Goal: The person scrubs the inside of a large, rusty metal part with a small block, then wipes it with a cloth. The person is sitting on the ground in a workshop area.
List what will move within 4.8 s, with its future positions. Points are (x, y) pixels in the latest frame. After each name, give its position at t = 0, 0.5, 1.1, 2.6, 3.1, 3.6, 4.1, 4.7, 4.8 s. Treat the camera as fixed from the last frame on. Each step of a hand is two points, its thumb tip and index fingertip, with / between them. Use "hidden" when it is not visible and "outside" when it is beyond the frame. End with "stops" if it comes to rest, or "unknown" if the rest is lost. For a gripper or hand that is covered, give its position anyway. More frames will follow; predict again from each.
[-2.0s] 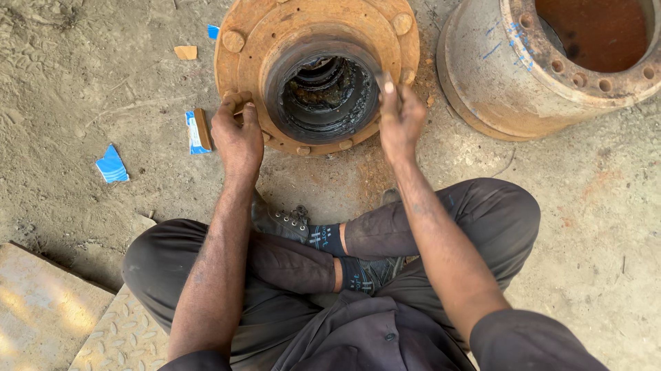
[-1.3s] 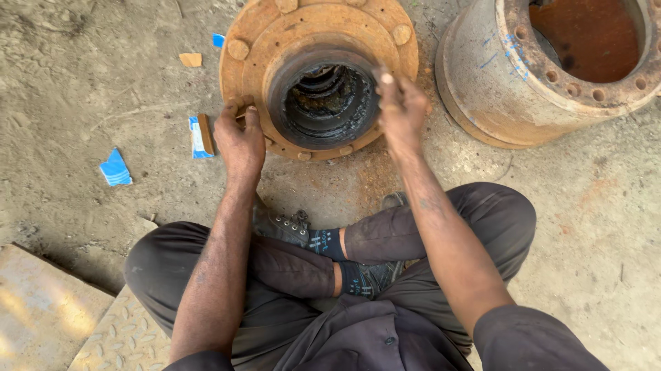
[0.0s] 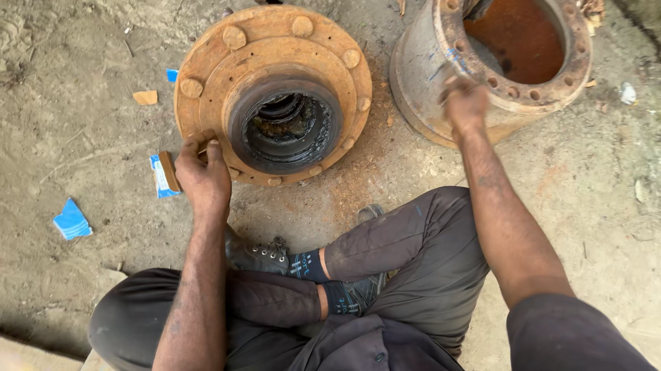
small flat metal scraper: (452, 76) (386, 112) (373, 140) (357, 161) (354, 140) (352, 124) (358, 115) (352, 115) (349, 113)
right hand: (449, 84)/(439, 85) (379, 108)/(376, 121) (372, 144)/(379, 150) (364, 163)/(363, 168) (360, 138)/(360, 138) (359, 116)/(357, 114) (363, 109)/(358, 112) (357, 105)/(354, 108) (359, 106)/(357, 107)

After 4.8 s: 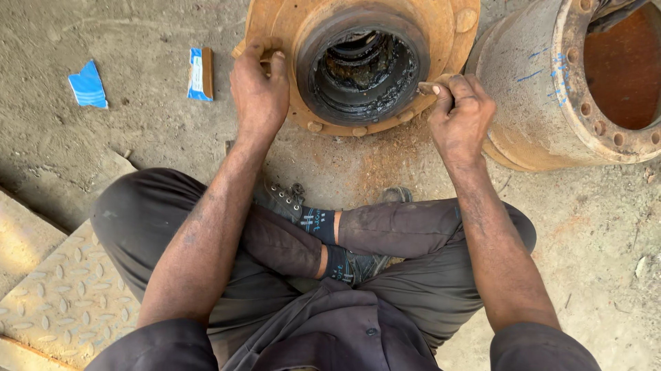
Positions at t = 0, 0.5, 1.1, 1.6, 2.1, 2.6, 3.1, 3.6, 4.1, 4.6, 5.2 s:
small flat metal scraper: (428, 88) (414, 108) (377, 123) (377, 121) (390, 117) (377, 120) (369, 128) (375, 129) (373, 127) (358, 131) (336, 131)
right hand: (442, 84)/(439, 85) (426, 97)/(418, 102) (388, 117)/(384, 115) (387, 118)/(385, 113) (397, 114)/(391, 115) (385, 117)/(384, 114) (377, 132)/(378, 127) (379, 128)/(373, 127) (380, 127)/(377, 125) (364, 128)/(358, 126) (343, 129)/(339, 126)

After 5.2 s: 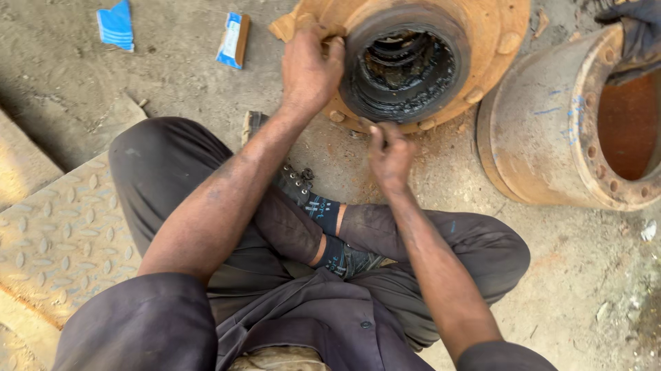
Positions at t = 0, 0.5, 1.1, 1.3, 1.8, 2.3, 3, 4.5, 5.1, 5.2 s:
small flat metal scraper: (368, 125) (363, 122) (372, 121) (370, 120) (357, 114) (352, 102) (357, 117) (352, 114) (355, 126) (359, 125)
left hand: (337, 45)/(341, 36) (340, 47)/(339, 38) (349, 47)/(346, 37) (348, 44)/(345, 50) (350, 32)/(340, 69) (347, 32)/(340, 70) (344, 25)/(335, 68) (347, 27)/(341, 69) (345, 26)/(335, 72) (345, 24)/(336, 72)
right hand: (375, 124)/(371, 120) (370, 124)/(368, 120) (379, 124)/(376, 121) (376, 119)/(370, 116) (363, 121)/(360, 118) (356, 109)/(354, 104) (361, 122)/(354, 119) (354, 117)/(344, 119) (360, 131)/(351, 133) (360, 132)/(356, 134)

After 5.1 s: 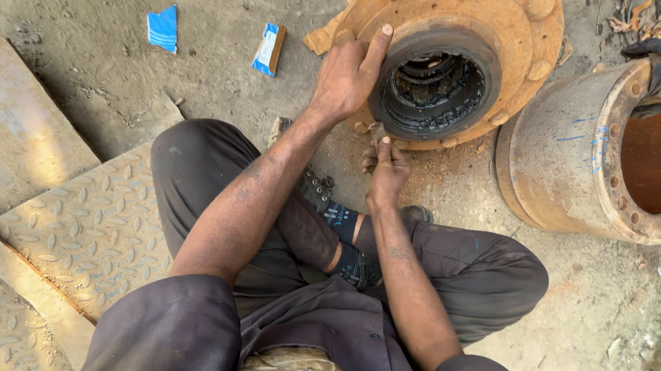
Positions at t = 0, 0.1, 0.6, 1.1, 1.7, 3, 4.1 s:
small flat metal scraper: (379, 135) (383, 135) (385, 121) (382, 109) (432, 65) (430, 124) (427, 149)
blue cardboard piece with white label: (268, 49) (268, 49) (268, 49) (268, 49) (268, 49) (274, 30) (457, 129)
left hand: (382, 38)/(366, 82) (382, 36)/(368, 81) (385, 37)/(368, 83) (385, 37)/(369, 83) (387, 35)/(375, 80) (277, 52)/(270, 42) (435, 138)/(427, 125)
right hand: (384, 141)/(374, 142) (384, 141)/(379, 143) (386, 128)/(377, 133) (380, 116)/(371, 114) (427, 77)/(414, 75) (435, 133)/(424, 131) (431, 145)/(422, 142)

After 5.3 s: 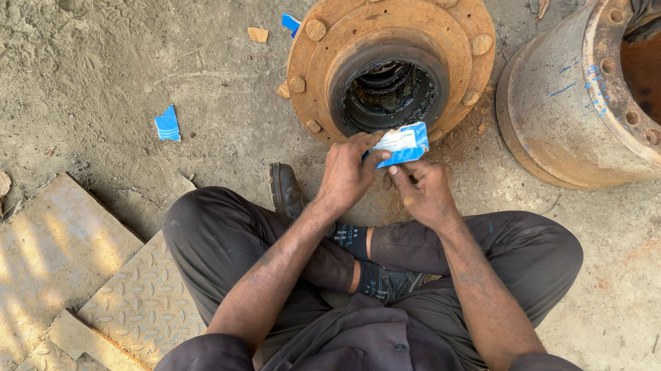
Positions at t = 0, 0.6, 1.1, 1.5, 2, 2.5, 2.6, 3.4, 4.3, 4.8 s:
small flat metal scraper: (393, 169) (388, 152) (394, 144) (391, 142) (398, 134) (385, 147) (386, 150) (382, 153) (445, 106) (449, 52)
blue cardboard piece with white label: (401, 144) (355, 111) (371, 127) (376, 138) (370, 137) (360, 127) (364, 129) (367, 135) (182, 94) (182, 94)
left hand: (389, 155)/(381, 131) (339, 117)/(336, 113) (359, 133)/(354, 124) (363, 137)/(359, 129) (352, 134)/(347, 129) (343, 124)/(342, 125) (346, 127)/(345, 125) (352, 132)/(354, 133) (297, 73)/(249, 49) (354, 91)/(338, 63)
right hand: (391, 172)/(384, 173) (397, 163)/(387, 157) (404, 149)/(391, 153) (397, 151)/(392, 147) (406, 142)/(408, 135) (390, 157)/(390, 148) (389, 161)/(383, 153) (388, 158)/(378, 153) (448, 120)/(447, 108) (459, 63)/(455, 50)

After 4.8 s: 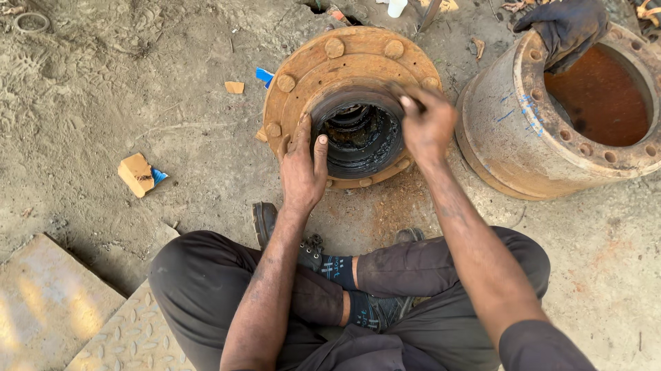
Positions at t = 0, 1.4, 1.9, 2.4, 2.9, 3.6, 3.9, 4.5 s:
small flat metal scraper: (399, 94) (407, 116) (432, 91) (401, 104) (400, 84) (389, 76) (347, 67) (349, 70)
left hand: (320, 138)/(303, 116) (319, 140)/(300, 116) (318, 140)/(300, 115) (318, 138)/(297, 110) (330, 34)/(322, 22) (324, 32)/(325, 23) stops
right hand: (409, 101)/(403, 91) (413, 129)/(411, 118) (429, 100)/(428, 96) (408, 117)/(408, 107) (405, 93)/(410, 84) (397, 84)/(392, 74) (368, 74)/(362, 69) (367, 72)/(361, 70)

